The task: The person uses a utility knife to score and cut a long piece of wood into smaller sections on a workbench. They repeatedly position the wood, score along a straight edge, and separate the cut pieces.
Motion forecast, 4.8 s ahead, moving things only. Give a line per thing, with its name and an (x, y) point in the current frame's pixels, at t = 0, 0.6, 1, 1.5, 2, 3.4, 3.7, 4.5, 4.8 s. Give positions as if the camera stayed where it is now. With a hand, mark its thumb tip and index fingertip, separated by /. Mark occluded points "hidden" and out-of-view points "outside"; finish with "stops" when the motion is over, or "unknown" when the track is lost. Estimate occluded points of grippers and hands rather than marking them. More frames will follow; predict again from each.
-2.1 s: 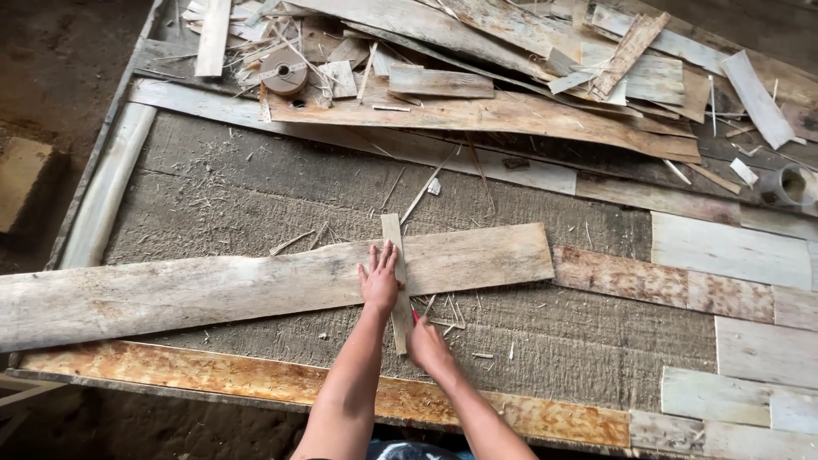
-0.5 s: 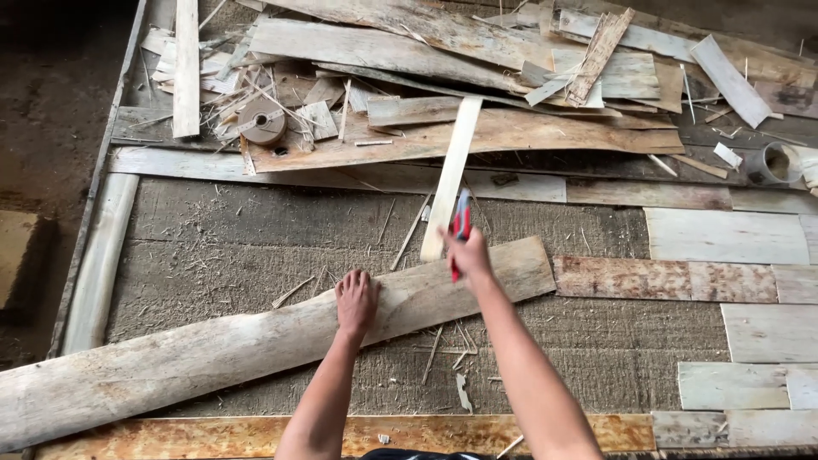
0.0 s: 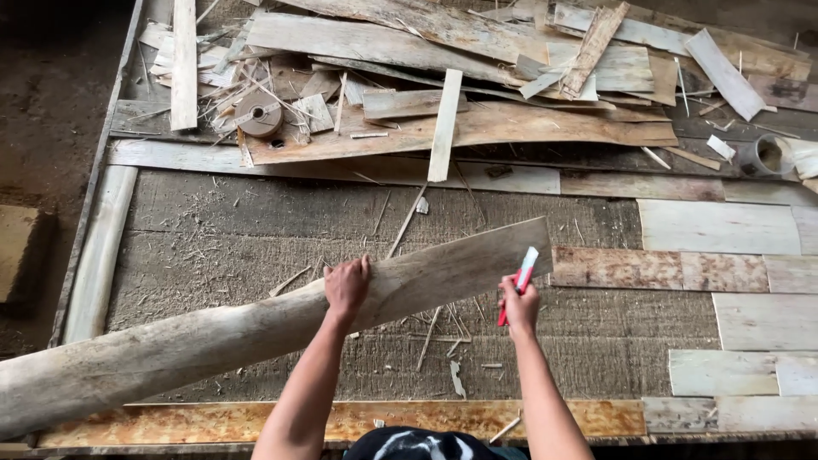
red utility knife: (520, 281) (587, 343) (627, 350) (600, 328) (623, 323) (673, 272) (639, 304) (653, 284) (576, 275)
long wood veneer sheet: (268, 325) (307, 346) (338, 344) (341, 319) (354, 325) (270, 330) stops
short tan rectangular veneer piece: hidden hidden hidden hidden hidden (585, 269) (586, 261) (538, 300) (545, 320)
left hand: (368, 258)/(363, 277) (406, 287)/(401, 309) (450, 285)/(445, 303) (468, 255)/(463, 272) (483, 300)/(482, 279) (482, 300)/(476, 276) (469, 268)/(479, 261) (486, 262)/(496, 251) (515, 250)/(523, 247)
right hand: (504, 278)/(507, 278) (619, 305)/(600, 309) (664, 314)/(635, 314) (633, 291)/(607, 309) (645, 286)/(634, 298) (627, 275)/(643, 264) (666, 270)/(661, 271) (626, 274)/(627, 277) (558, 293)/(557, 281)

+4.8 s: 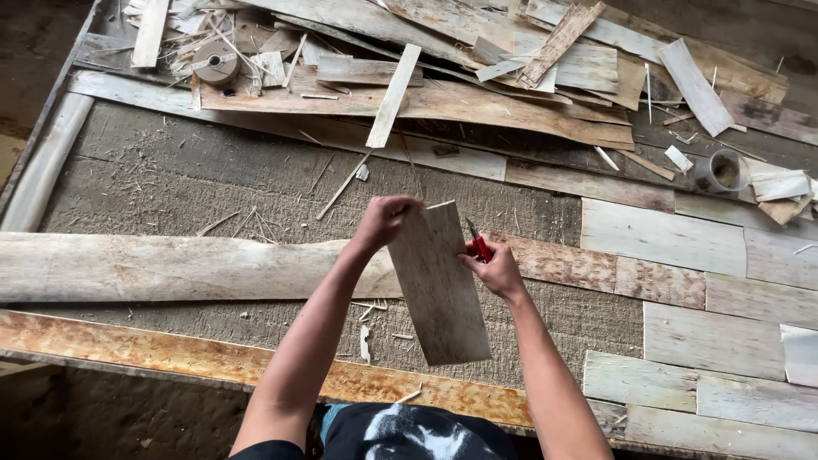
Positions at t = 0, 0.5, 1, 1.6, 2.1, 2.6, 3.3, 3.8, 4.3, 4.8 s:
red utility knife: (478, 245) (480, 255) (474, 253) (452, 207) (443, 202) (443, 203) (440, 202) (442, 209) (449, 251) (450, 268)
short tan rectangular veneer piece: (437, 284) (401, 236) (356, 234) (367, 228) stops
left hand: (414, 209)/(422, 206) (399, 213)/(392, 197) (409, 235)/(395, 202) (418, 247)/(419, 211) (417, 249)/(417, 212) (414, 249)/(416, 213) (416, 250)/(418, 212) (417, 251)/(417, 212) (415, 249)/(416, 212) (414, 255)/(410, 207)
right hand: (458, 260)/(460, 250) (459, 244)/(458, 251) (464, 257)/(468, 253) (444, 224)/(451, 222) (437, 221)/(445, 217) (438, 222)/(446, 217) (435, 220)/(443, 214) (436, 230)/(443, 225) (445, 273)/(452, 265) (452, 278)/(451, 285)

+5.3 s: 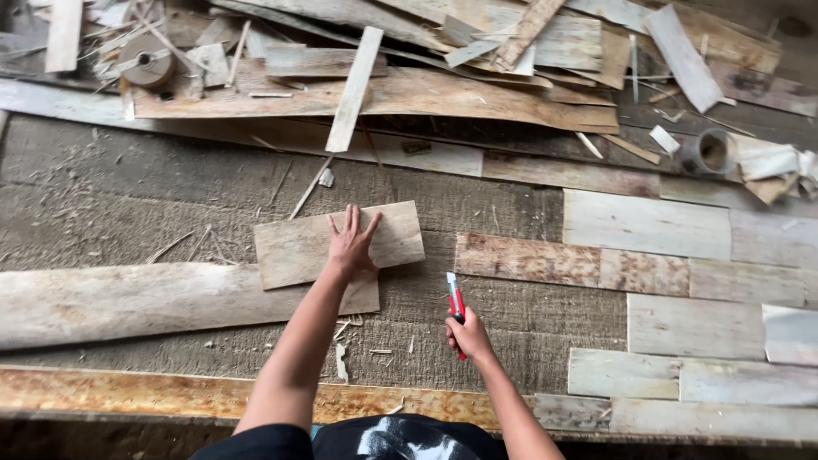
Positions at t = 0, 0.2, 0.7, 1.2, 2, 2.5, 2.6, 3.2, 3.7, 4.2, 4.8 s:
red utility knife: (456, 307) (460, 317) (492, 357) (536, 388) (577, 382) (654, 340) (658, 333) (642, 319) stops
short tan rectangular veneer piece: (339, 244) (372, 237) (404, 284) (413, 346) (469, 349) (551, 329) (557, 324) (558, 313) stops
left hand: (376, 277)/(380, 213) (412, 267)/(390, 198) (408, 256)/(351, 251) (350, 298)/(338, 295) (410, 312)/(394, 306) (487, 323)/(472, 309) (497, 321)/(480, 306) stops
right hand: (447, 320)/(448, 316) (441, 324)/(442, 319) (455, 359)/(463, 356) (511, 373)/(513, 382) (551, 379)/(565, 374) (630, 347)/(635, 337) (638, 342)/(640, 333) (633, 331)/(632, 323) stops

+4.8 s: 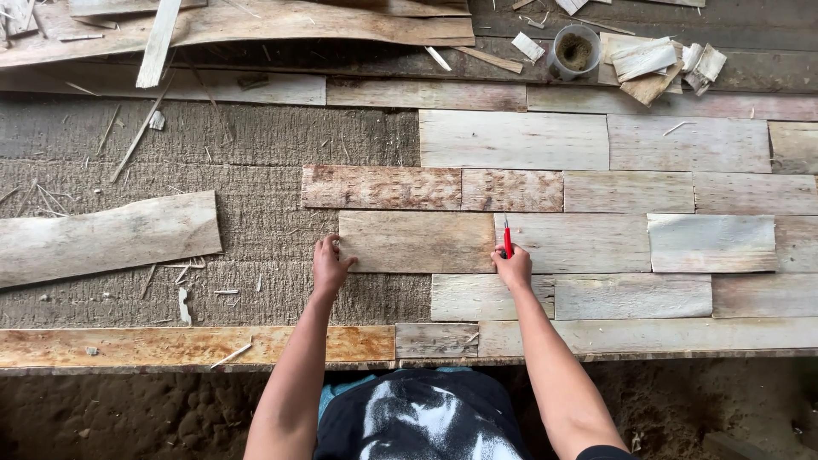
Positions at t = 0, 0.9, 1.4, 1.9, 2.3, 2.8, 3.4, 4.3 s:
left hand: (356, 260)/(339, 239) (340, 241)/(324, 230) (317, 213)/(330, 175) (323, 213)/(342, 169) (320, 207)/(340, 168) (317, 203)/(340, 167) (318, 216)/(327, 169) (350, 260)/(335, 241)

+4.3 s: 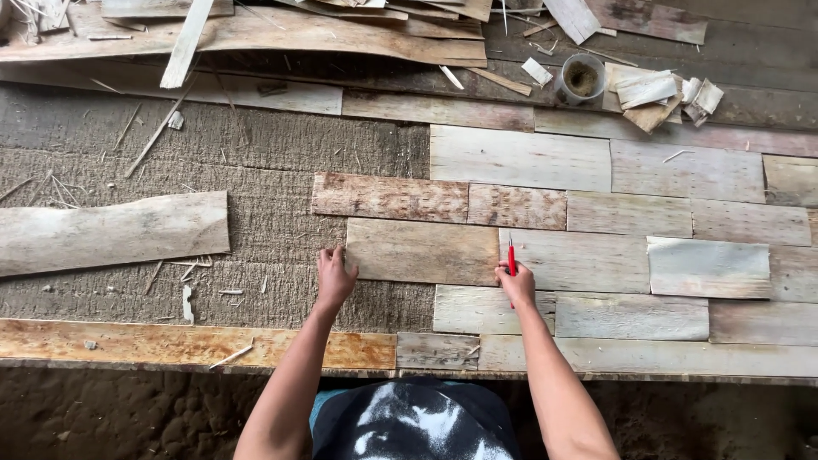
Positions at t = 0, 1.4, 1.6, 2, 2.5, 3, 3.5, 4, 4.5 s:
red utility knife: (511, 258) (531, 243) (534, 239) (502, 223) (417, 275) (389, 259) (337, 270) (246, 247) (229, 237)
long wood veneer sheet: (51, 239) (51, 239) (51, 239) (51, 239) (51, 239) (51, 239) (51, 239) outside outside
left hand: (356, 268)/(343, 248) (353, 283)/(343, 258) (355, 282)/(345, 257) (352, 281)/(343, 256) (337, 298)/(330, 269) (237, 358)/(231, 338) (163, 346)/(159, 330) (78, 273)/(80, 232) (71, 268)/(72, 207)
right hand: (495, 269)/(498, 264) (523, 251)/(528, 249) (524, 247)/(530, 247) (483, 224)/(481, 229) (410, 302)/(407, 298) (368, 262)/(369, 264) (316, 272)/(321, 272) (221, 250)/(237, 243) (201, 246)/(225, 238)

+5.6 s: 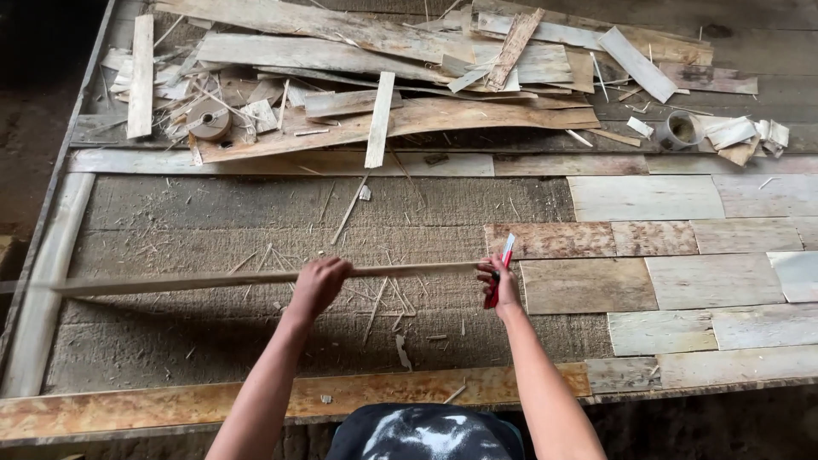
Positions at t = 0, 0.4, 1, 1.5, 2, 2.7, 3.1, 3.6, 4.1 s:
red utility knife: (501, 268) (495, 274) (498, 287) (429, 274) (456, 242) (498, 267) (512, 269) (546, 253) (584, 233)
long wood veneer sheet: (268, 277) (271, 282) (286, 287) (420, 208) (435, 182) (258, 182) (293, 251) (340, 264) (389, 247)
left hand: (349, 275)/(345, 279) (361, 248)/(362, 245) (345, 304)/(366, 277) (432, 194)/(434, 170) (387, 217)/(375, 216) (279, 213)/(261, 213) (297, 267)/(287, 276) (363, 272)/(333, 252) (435, 272)/(430, 219)
right hand: (493, 254)/(483, 261) (478, 273)/(479, 274) (511, 263)/(490, 271) (409, 272)/(414, 257) (434, 232)/(439, 231) (477, 257)/(485, 269) (487, 271)/(498, 275) (524, 250)/(529, 257) (566, 233)/(566, 237)

